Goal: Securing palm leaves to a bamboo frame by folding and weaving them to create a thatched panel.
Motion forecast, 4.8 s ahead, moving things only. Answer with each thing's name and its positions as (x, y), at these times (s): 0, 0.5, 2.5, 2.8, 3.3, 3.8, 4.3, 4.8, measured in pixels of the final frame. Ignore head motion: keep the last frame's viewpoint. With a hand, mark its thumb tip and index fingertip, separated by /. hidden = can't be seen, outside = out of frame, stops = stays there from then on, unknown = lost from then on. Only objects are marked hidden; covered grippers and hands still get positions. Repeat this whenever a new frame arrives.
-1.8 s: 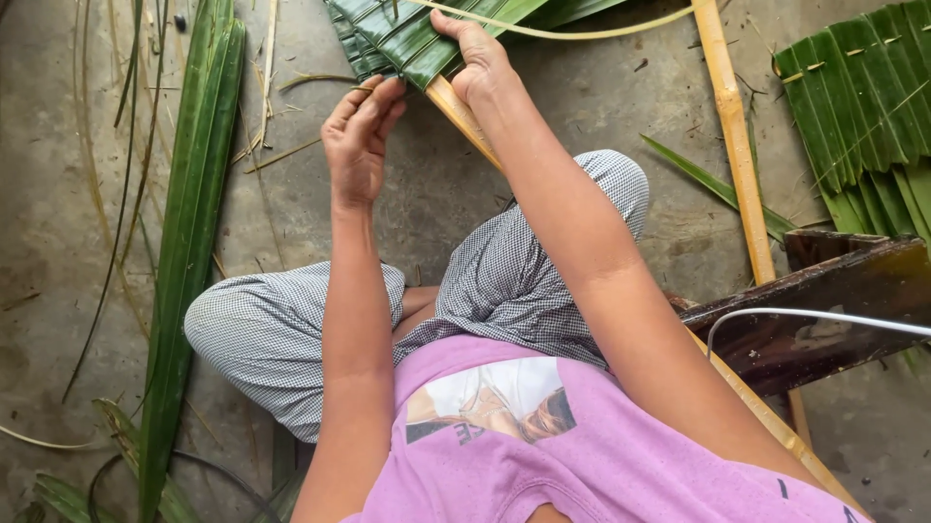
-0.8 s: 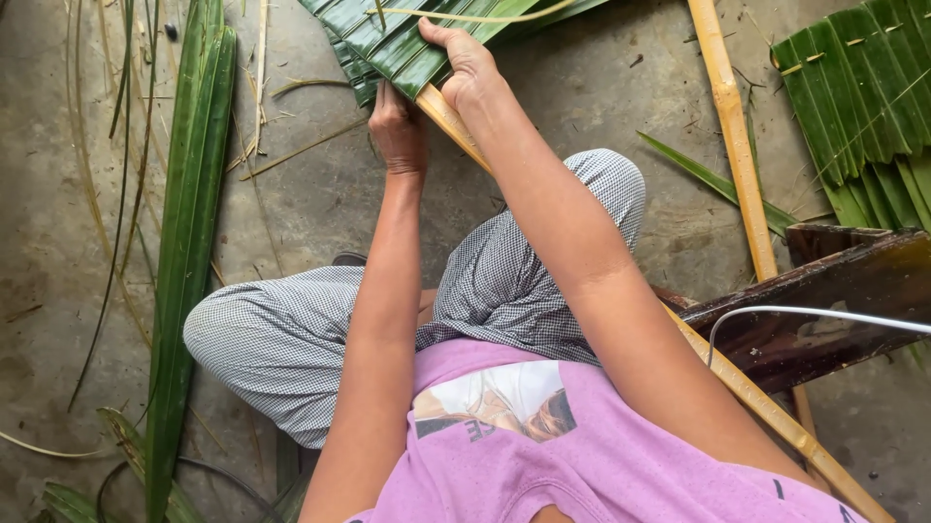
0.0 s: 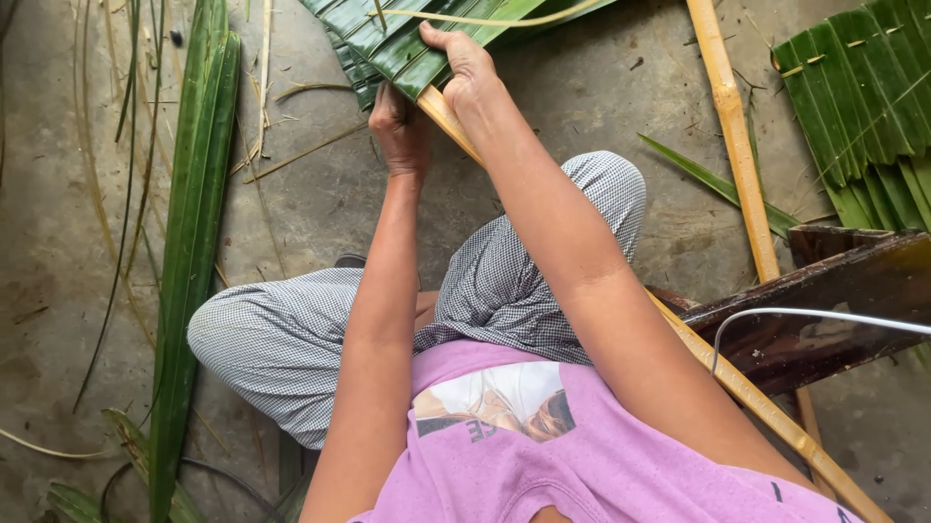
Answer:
bamboo slat with stitched palm thatch: (433, 103) (436, 113) (442, 122) (440, 120) (435, 118) stops
thin flexible stitching strip: (495, 22) (439, 34) hidden (380, 13) (372, 29) (376, 36) (380, 21) (383, 19)
left hand: (413, 92)/(411, 84) (376, 87)/(375, 75) unknown
right hand: (426, 28)/(426, 29) (432, 46)/(435, 45) (442, 58)/(446, 66) (440, 56)/(443, 59) (435, 51)/(439, 58) (436, 50)/(438, 55) (436, 47)/(437, 47) (435, 45)/(435, 56)

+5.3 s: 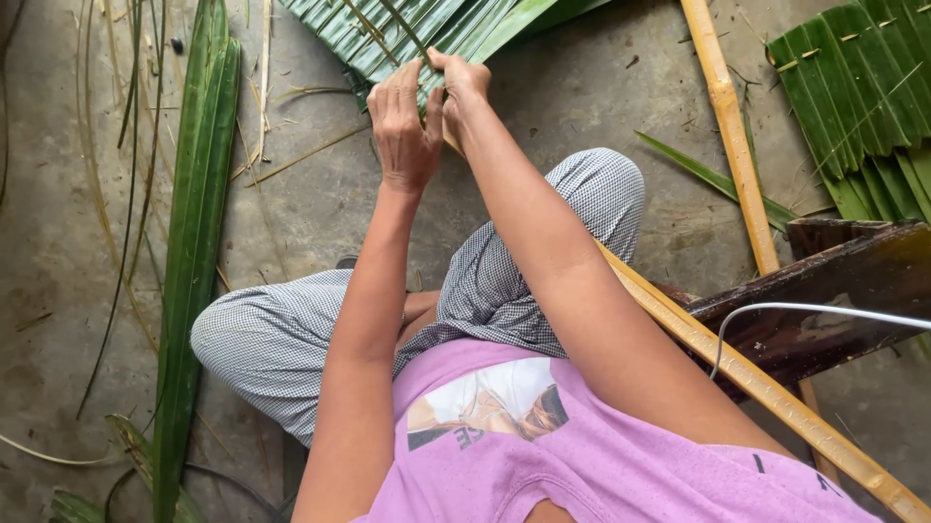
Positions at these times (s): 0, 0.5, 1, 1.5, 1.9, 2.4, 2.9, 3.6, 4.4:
bamboo slat with stitched palm thatch: (444, 128) (409, 76) (404, 76) (439, 123) (429, 116) (444, 118) (445, 122) (458, 122) (454, 136)
thin flexible stitching strip: (404, 26) (425, 35) (467, 36) (508, 126) (524, 109) (481, 53) (515, 54) (451, 112) (451, 112)
left hand: (440, 90)/(418, 62) (473, 108)/(475, 102) (463, 104)/(457, 76) (527, 130)/(529, 109) (499, 107)/(502, 86) (492, 101)/(499, 87) (510, 110)/(515, 97) (456, 162)/(426, 116) (247, 213)/(230, 205)
right hand: (436, 54)/(434, 63) (438, 69)/(430, 62) (438, 57)/(441, 71) (445, 62)/(440, 66) (436, 51)/(425, 86) (426, 55)/(410, 77) (422, 58)/(417, 84) (457, 50)/(459, 72) (404, 240)/(401, 228)

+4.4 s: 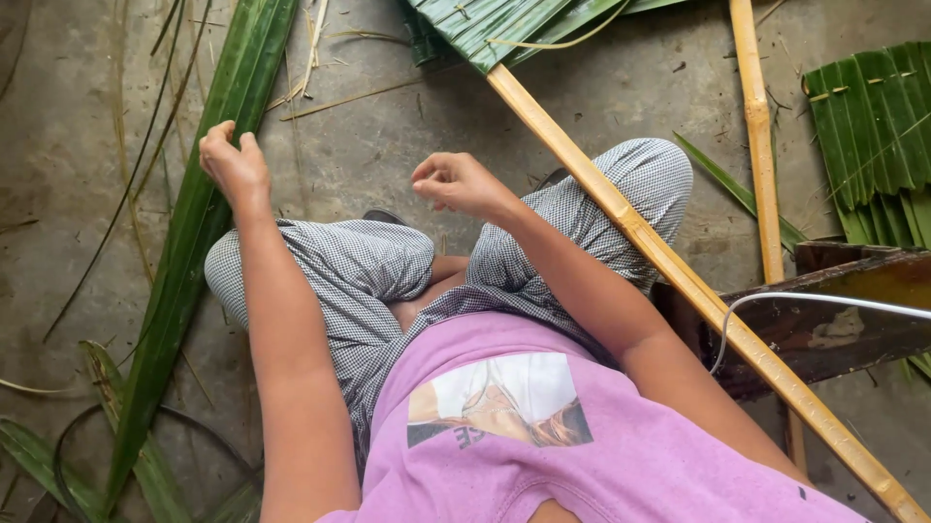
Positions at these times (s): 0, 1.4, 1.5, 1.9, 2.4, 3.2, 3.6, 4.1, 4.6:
bamboo slat with stitched palm thatch: (508, 87) (508, 87) (508, 87) (508, 87) (508, 87) (508, 87) (522, 85) (513, 38) (501, 41)
pair of long green palm leaves: (208, 189) (217, 182) (219, 182) (213, 185) (194, 174) (223, 162) (228, 163) (231, 159) (221, 160)
left hand: (248, 138)/(230, 125) (213, 122)/(231, 153) (214, 127)/(230, 154) (210, 129)/(225, 150) (232, 152)/(200, 124) (267, 142)/(232, 123) (275, 143)/(242, 127) (278, 140)/(241, 125) (271, 145)/(230, 123)
right hand: (419, 184)/(417, 173) (413, 136)/(414, 131) (413, 136)/(414, 131) (413, 137)/(415, 131) (413, 132)/(413, 130) (560, 153)/(582, 106) (564, 153)/(573, 119) (550, 110)/(564, 73) (535, 108)/(546, 75)

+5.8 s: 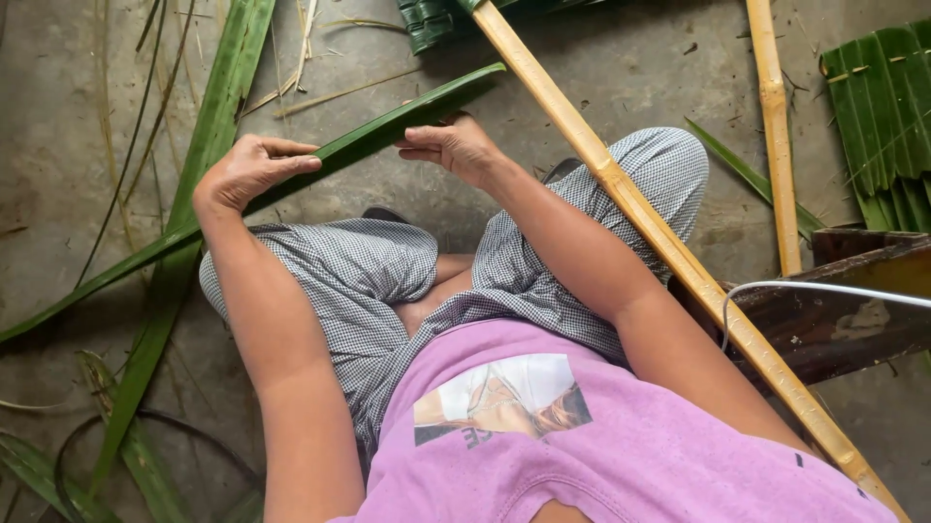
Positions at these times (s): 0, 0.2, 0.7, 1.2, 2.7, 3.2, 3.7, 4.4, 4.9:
bamboo slat with stitched palm thatch: (496, 28) (496, 28) (496, 28) (496, 28) (496, 28) (496, 28) (496, 28) (500, 57) (505, 56)
pair of long green palm leaves: (269, 185) (269, 188) (276, 173) (282, 175) (329, 124) (396, 72) (438, 50) (449, 40) (455, 37)
left hand: (315, 170)/(312, 148) (315, 170)/(300, 134) (313, 158)/(299, 121) (325, 159)/(311, 124) (319, 111)/(315, 85) (455, 75)/(439, 22) (472, 62)/(464, 17) stops
right hand: (404, 132)/(406, 112) (413, 140)/(409, 123) (416, 131)/(414, 123) (419, 113)/(417, 118) (446, 53)/(439, 58) unknown

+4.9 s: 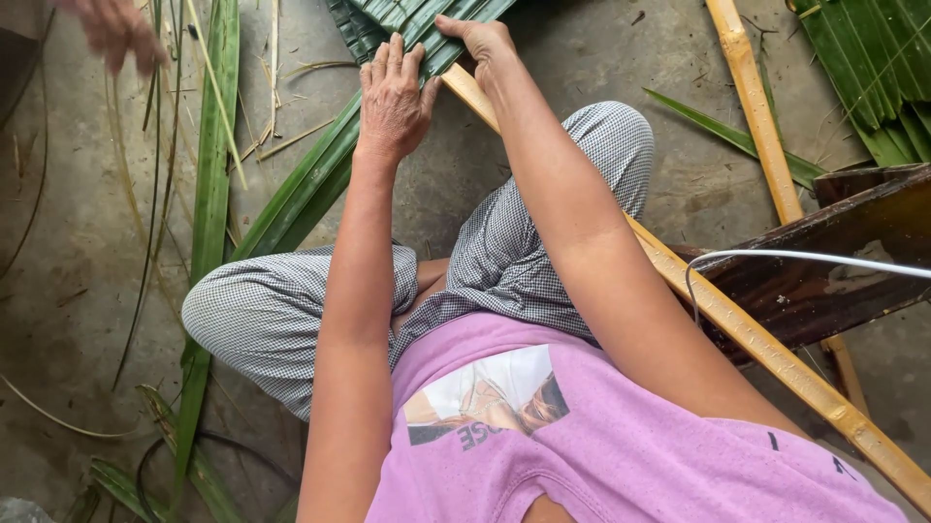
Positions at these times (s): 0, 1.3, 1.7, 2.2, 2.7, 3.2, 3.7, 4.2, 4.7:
pair of long green palm leaves: (415, 64) (447, 36) (449, 34) (455, 26) (466, 27) (464, 30) stops
left hand: (436, 79)/(415, 47) (427, 30)/(421, 53) (421, 28)/(426, 30) (422, 28)/(424, 23) (422, 38)/(427, 40) (420, 38)/(425, 41) (399, 61)/(406, 48) (391, 32)/(412, 31) (381, 88)/(421, 68)
right hand: (441, 22)/(444, 26) (444, 30)/(442, 25) (443, 22)/(456, 31) (476, 0)/(470, 26) outside outside outside outside outside

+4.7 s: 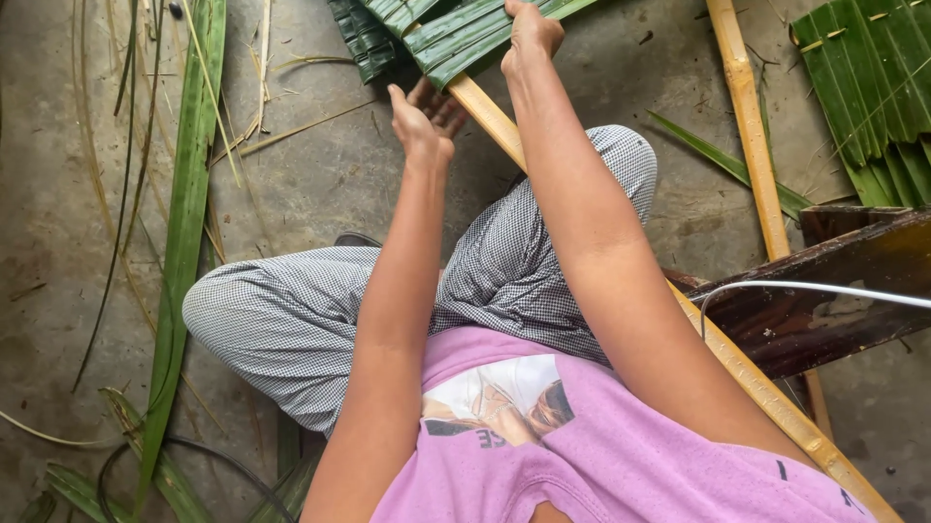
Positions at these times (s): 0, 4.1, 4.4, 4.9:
bamboo slat with stitched palm thatch: (464, 90) (440, 85) (447, 101) (450, 116)
pair of long green palm leaves: (468, 38) (443, 35) (455, 47) (466, 57)
left hand: (390, 91)/(430, 74) (410, 86)/(449, 75) (419, 101)/(458, 92) (390, 49)/(411, 66)
right hand: (517, 4)/(521, 7) outside (504, 2)/(506, 9) (502, 8)/(502, 12)

